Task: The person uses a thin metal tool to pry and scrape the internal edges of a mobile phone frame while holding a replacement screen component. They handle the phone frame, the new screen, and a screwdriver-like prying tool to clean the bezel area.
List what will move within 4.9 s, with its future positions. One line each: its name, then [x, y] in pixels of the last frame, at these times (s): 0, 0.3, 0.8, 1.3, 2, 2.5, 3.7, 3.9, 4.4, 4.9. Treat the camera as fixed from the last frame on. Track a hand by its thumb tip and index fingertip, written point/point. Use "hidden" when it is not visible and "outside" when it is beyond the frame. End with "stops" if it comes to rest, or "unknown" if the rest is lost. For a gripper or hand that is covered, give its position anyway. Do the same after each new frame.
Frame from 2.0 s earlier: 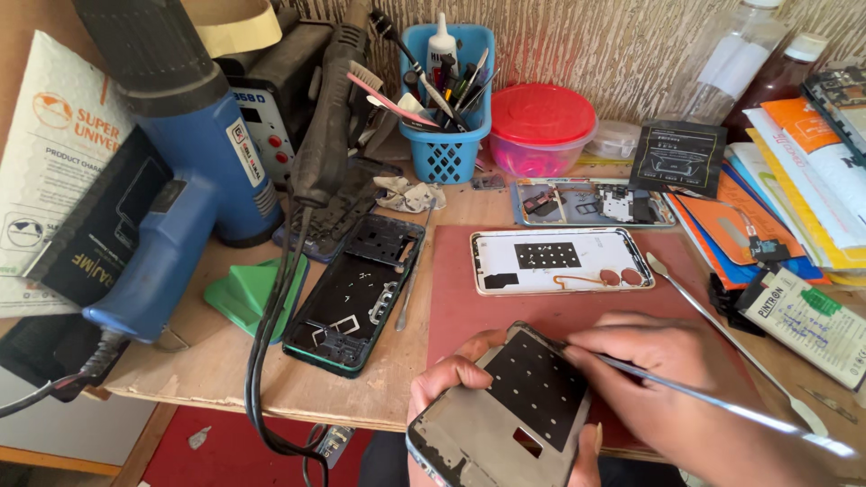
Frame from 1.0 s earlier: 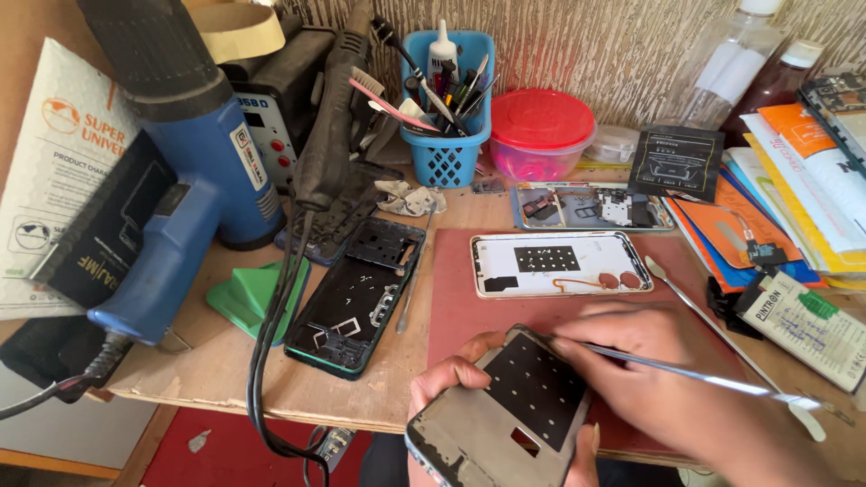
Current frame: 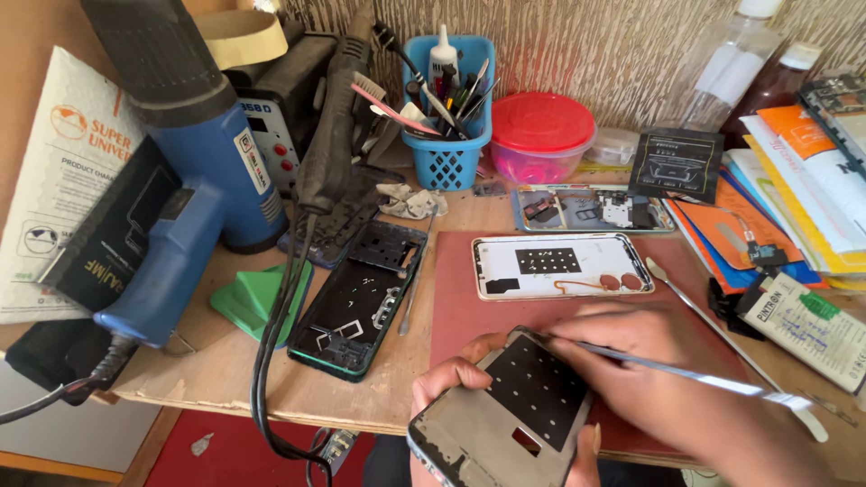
grey phone frame with black dotted patch: [503, 414] [504, 412] [501, 413] [535, 419] [538, 426] [532, 428] [540, 452] [543, 448] [527, 422] [520, 415]
thin metal prying tool: [679, 372] [697, 357] [692, 344] [684, 399] [786, 470] [780, 446] [780, 445] [760, 459] [798, 419] [777, 409]
left hand: [551, 432]/[529, 351] [564, 440]/[543, 359] [570, 431]/[488, 360] [569, 454]/[481, 313] [571, 457]/[573, 425] [571, 447]/[570, 431] [598, 457]/[574, 433] [608, 449]/[582, 436] [556, 458]/[561, 425] [545, 465]/[558, 419]
right hand: [558, 356]/[554, 347] [562, 349]/[558, 338] [570, 325]/[561, 308] [655, 454]/[653, 406] [707, 429]/[700, 391] [658, 407]/[657, 401] [668, 414]/[669, 409] [660, 410]/[657, 401] [650, 394]/[657, 396] [648, 398]/[650, 394]

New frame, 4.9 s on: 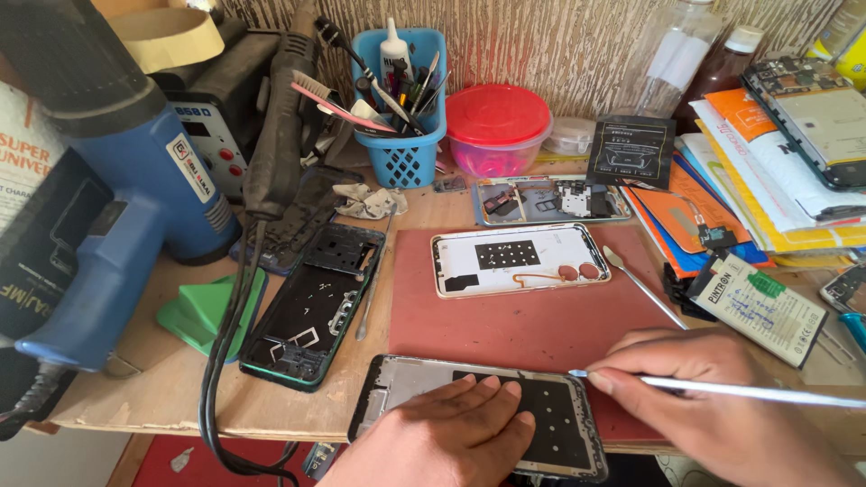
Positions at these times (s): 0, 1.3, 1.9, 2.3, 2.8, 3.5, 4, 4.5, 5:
thin metal prying tool: [724, 390] [713, 399] [706, 406] [713, 395] [711, 394] stops
left hand: [501, 465]/[514, 417] [494, 461]/[513, 414] [486, 462]/[511, 418] [487, 461]/[511, 417] [488, 463]/[509, 419] [483, 458]/[513, 414] [480, 461]/[513, 415] stops
right hand: [604, 387]/[606, 383] [607, 396]/[604, 388] [591, 398]/[592, 389] [600, 396]/[595, 384] [600, 393]/[595, 383] [597, 391]/[592, 384] [597, 392]/[593, 388] stops

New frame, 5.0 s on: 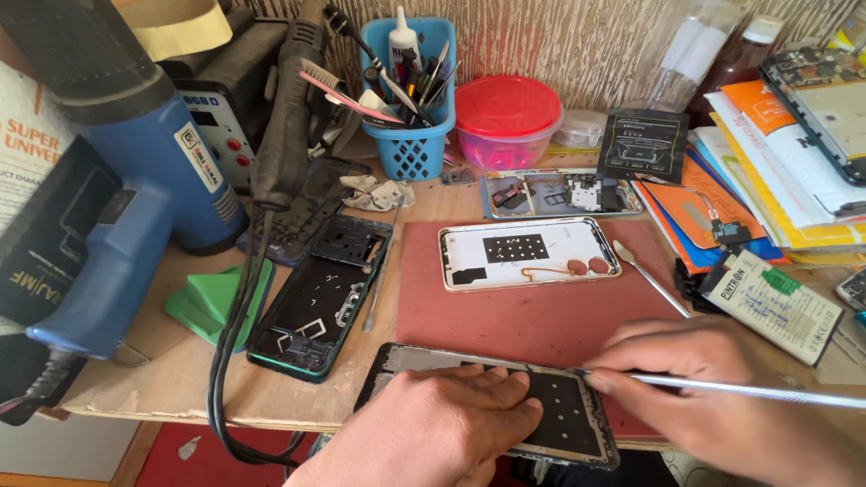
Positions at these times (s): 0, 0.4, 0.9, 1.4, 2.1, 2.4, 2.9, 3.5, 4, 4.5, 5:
thin metal prying tool: [721, 388] [711, 380] [710, 385] [707, 386] [699, 379] [694, 377] [691, 378] [690, 363] [699, 447] [680, 462] [681, 463]
left hand: [486, 454]/[527, 409] [491, 454]/[528, 413] [505, 451]/[521, 408] [502, 450]/[521, 409] [493, 460]/[531, 410] [491, 459]/[531, 410] [503, 454]/[528, 407] [526, 426]/[528, 415] [527, 436]/[528, 422] [530, 442]/[526, 408] [533, 445]/[527, 407]
right hand: [603, 389]/[597, 383] [589, 385]/[587, 379] [597, 384]/[592, 383] [596, 382]/[595, 380] [596, 380]/[597, 377] [594, 383]/[592, 379] [590, 383]/[589, 379] [602, 357]/[589, 343] [642, 419]/[635, 382] [628, 438]/[619, 409] [622, 438]/[621, 417]

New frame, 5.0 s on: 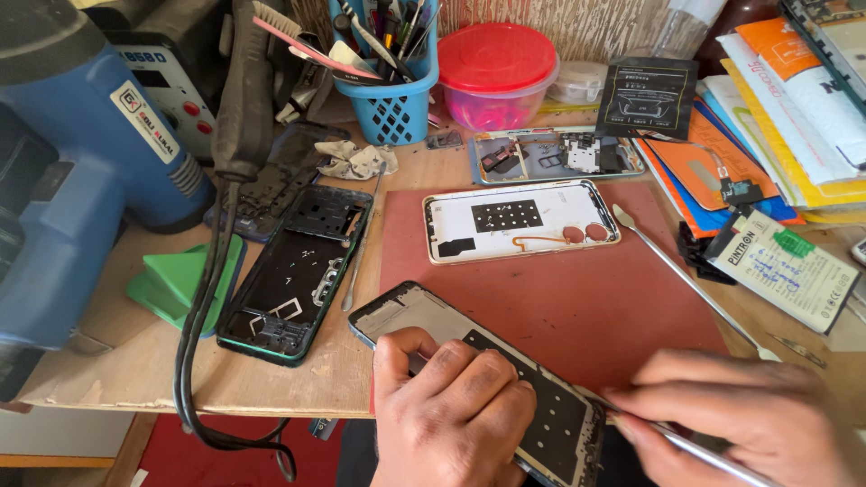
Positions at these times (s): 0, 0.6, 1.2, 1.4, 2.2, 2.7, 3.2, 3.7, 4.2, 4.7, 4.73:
grey phone frame with black dotted patch: [480, 386] [474, 385] [470, 388] [468, 388] [465, 388] [460, 386] [464, 388] [465, 386] [484, 395] [529, 421] [529, 421]
thin metal prying tool: [687, 445] [657, 433] [651, 434] [630, 436] [620, 426] [602, 412] [593, 395] [591, 373] [661, 373] [658, 433] [658, 433]
left hand: [526, 434]/[518, 393] [523, 429]/[519, 396] [522, 436]/[521, 396] [521, 432]/[517, 396] [524, 408]/[519, 406] [520, 397]/[518, 402] [518, 406]/[513, 404] [517, 419]/[516, 409] [545, 409]/[545, 425] [568, 457]/[575, 454] [569, 456]/[576, 454]
right hand: [623, 419]/[622, 397] [598, 409]/[602, 392] [584, 403]/[593, 391] [577, 400]/[592, 395] [565, 394]/[559, 373] [538, 382]/[523, 350] [506, 362]/[501, 341] [482, 343]/[477, 323] [554, 342]/[546, 326] [584, 399]/[577, 376] [584, 398]/[576, 374]

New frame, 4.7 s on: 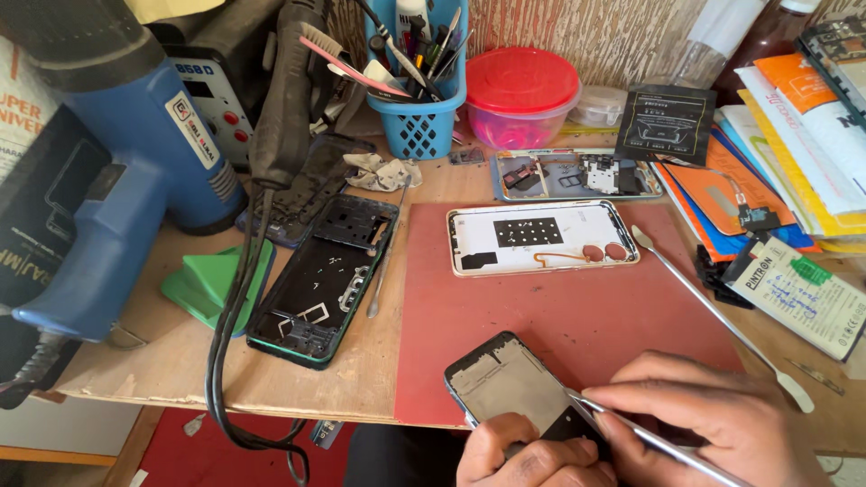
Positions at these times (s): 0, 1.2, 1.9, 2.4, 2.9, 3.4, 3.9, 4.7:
grey phone frame with black dotted patch: [548, 437] [550, 437] [554, 440] [560, 441] [554, 415] stops
thin metal prying tool: [677, 453] [703, 440] [695, 450] [736, 436] [723, 452] [729, 430] [729, 428] [720, 434]
left hand: [588, 472]/[595, 471] [602, 458]/[593, 473] [598, 463]/[598, 471] [613, 470]/[602, 471] [608, 478]/[601, 477] [606, 446]/[586, 469] [604, 464]/[594, 471] [602, 465]/[598, 472]
right hand: [603, 416]/[596, 392] [598, 413]/[592, 394] [591, 412]/[589, 397] [607, 404]/[601, 389] [610, 407]/[604, 382] [603, 396]/[594, 373] [600, 397]/[594, 372] [592, 385]/[594, 363]

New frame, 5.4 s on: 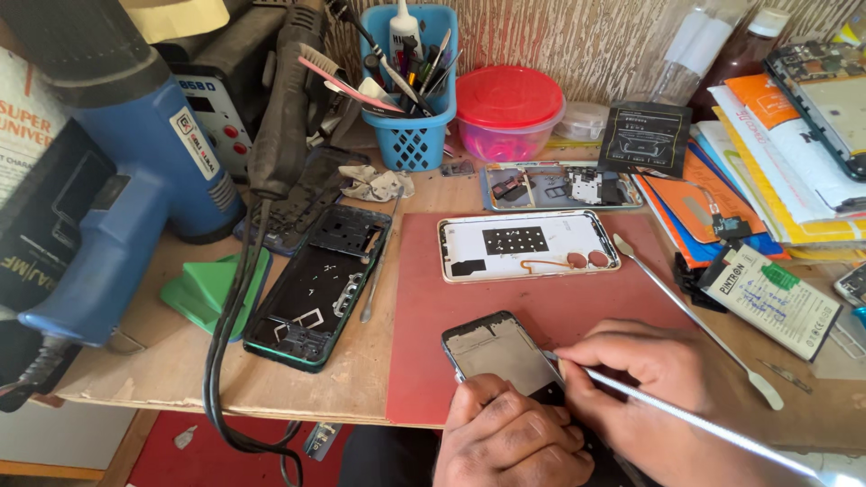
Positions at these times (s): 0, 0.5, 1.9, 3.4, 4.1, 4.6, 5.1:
grey phone frame with black dotted patch: [530, 410] [533, 412] [537, 416] [511, 417] [532, 415] [533, 414] [539, 417]
thin metal prying tool: [687, 417] [689, 409] [691, 400] [639, 320] [623, 401] [643, 401] [591, 383]
left hand: [576, 475]/[578, 463] [575, 481]/[582, 463] [575, 483]/[583, 465] [535, 464]/[544, 461] [581, 466]/[580, 472] [582, 454]/[572, 471] [586, 480]/[584, 476]
right hand: [567, 379]/[568, 359] [561, 371]/[559, 349] [549, 357]/[549, 346] [524, 311]/[517, 306] [542, 340]/[549, 335] [552, 353]/[545, 349] [534, 359]/[545, 354]

